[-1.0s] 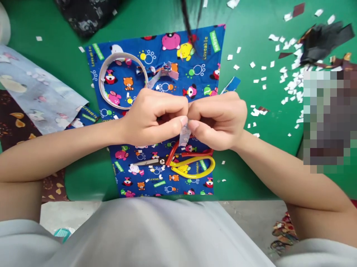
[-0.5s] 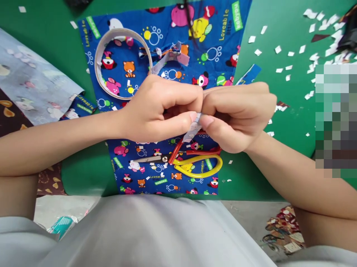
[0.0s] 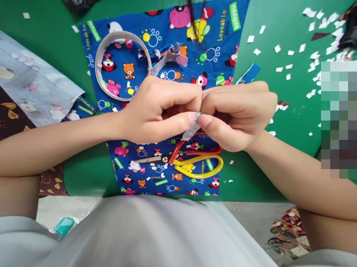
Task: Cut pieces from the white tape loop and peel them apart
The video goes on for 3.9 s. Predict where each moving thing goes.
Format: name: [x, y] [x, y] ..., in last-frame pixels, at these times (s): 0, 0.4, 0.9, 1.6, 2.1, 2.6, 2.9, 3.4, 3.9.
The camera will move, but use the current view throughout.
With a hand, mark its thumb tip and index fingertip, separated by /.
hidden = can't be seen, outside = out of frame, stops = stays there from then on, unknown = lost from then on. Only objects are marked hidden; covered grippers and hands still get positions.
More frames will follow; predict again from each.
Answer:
left hand: [193, 114]/[175, 120] [196, 112]/[177, 122] [200, 106]/[181, 113] [208, 133]/[178, 119] [194, 109]/[179, 116] [196, 107]/[177, 114] [202, 110]/[180, 115] [212, 108]/[184, 112] [205, 107]/[180, 111]
right hand: [196, 117]/[212, 126] [196, 117]/[212, 127] [199, 113]/[211, 124] [194, 120]/[204, 130] [193, 114]/[199, 125] [193, 116]/[203, 125] [195, 115]/[206, 125] stops

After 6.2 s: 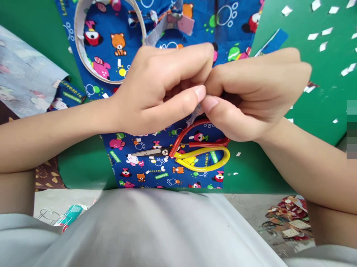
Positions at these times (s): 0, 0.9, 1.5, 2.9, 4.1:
left hand: [202, 83]/[180, 97] [216, 52]/[172, 97] [206, 46]/[179, 92] [206, 80]/[183, 93] [199, 64]/[182, 87]

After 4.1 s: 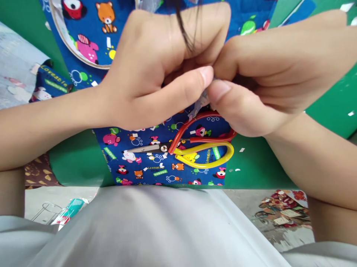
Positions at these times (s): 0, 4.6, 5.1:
small pale blue fabric strip: [201, 102] [209, 94] [215, 87]
left hand: [207, 36]/[184, 74] [134, 158]/[166, 96] [161, 108]/[179, 103]

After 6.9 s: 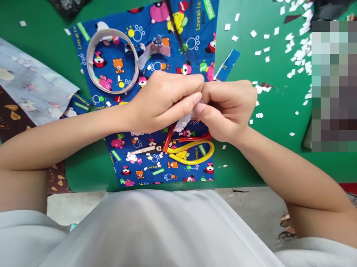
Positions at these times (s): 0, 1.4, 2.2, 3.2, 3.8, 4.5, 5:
small pale blue fabric strip: [185, 121] [198, 121] [198, 121] [200, 117] stops
left hand: [208, 95]/[184, 109] [195, 114]/[184, 122] [198, 113]/[183, 119] [200, 114]/[185, 120] [200, 114]/[186, 120] [202, 113]/[185, 120] [198, 114]/[175, 117]
right hand: [190, 107]/[207, 115] [203, 117]/[210, 126] [200, 116]/[213, 123] [198, 116]/[209, 122] [199, 116]/[210, 122] [199, 116]/[208, 123] [198, 116]/[207, 122]

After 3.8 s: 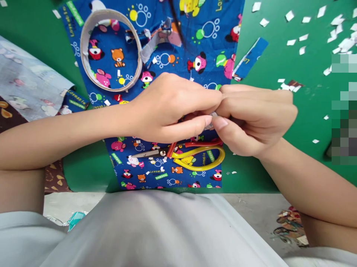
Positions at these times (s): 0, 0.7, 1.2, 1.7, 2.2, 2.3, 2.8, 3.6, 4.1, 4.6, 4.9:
left hand: [214, 119]/[195, 123] [217, 118]/[194, 123] [212, 119]/[182, 120] [211, 118]/[185, 119] [207, 117]/[199, 116] [207, 117]/[199, 116] [208, 119]/[199, 115] [207, 122]/[197, 119] [208, 121]/[205, 116] [209, 122]/[207, 116] [203, 122]/[207, 116]

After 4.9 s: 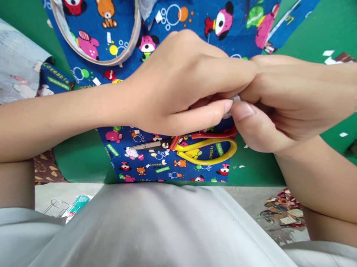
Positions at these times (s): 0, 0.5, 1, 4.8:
left hand: [222, 108]/[222, 102] [230, 106]/[200, 106] [241, 102]/[208, 101] [241, 105]/[207, 105]

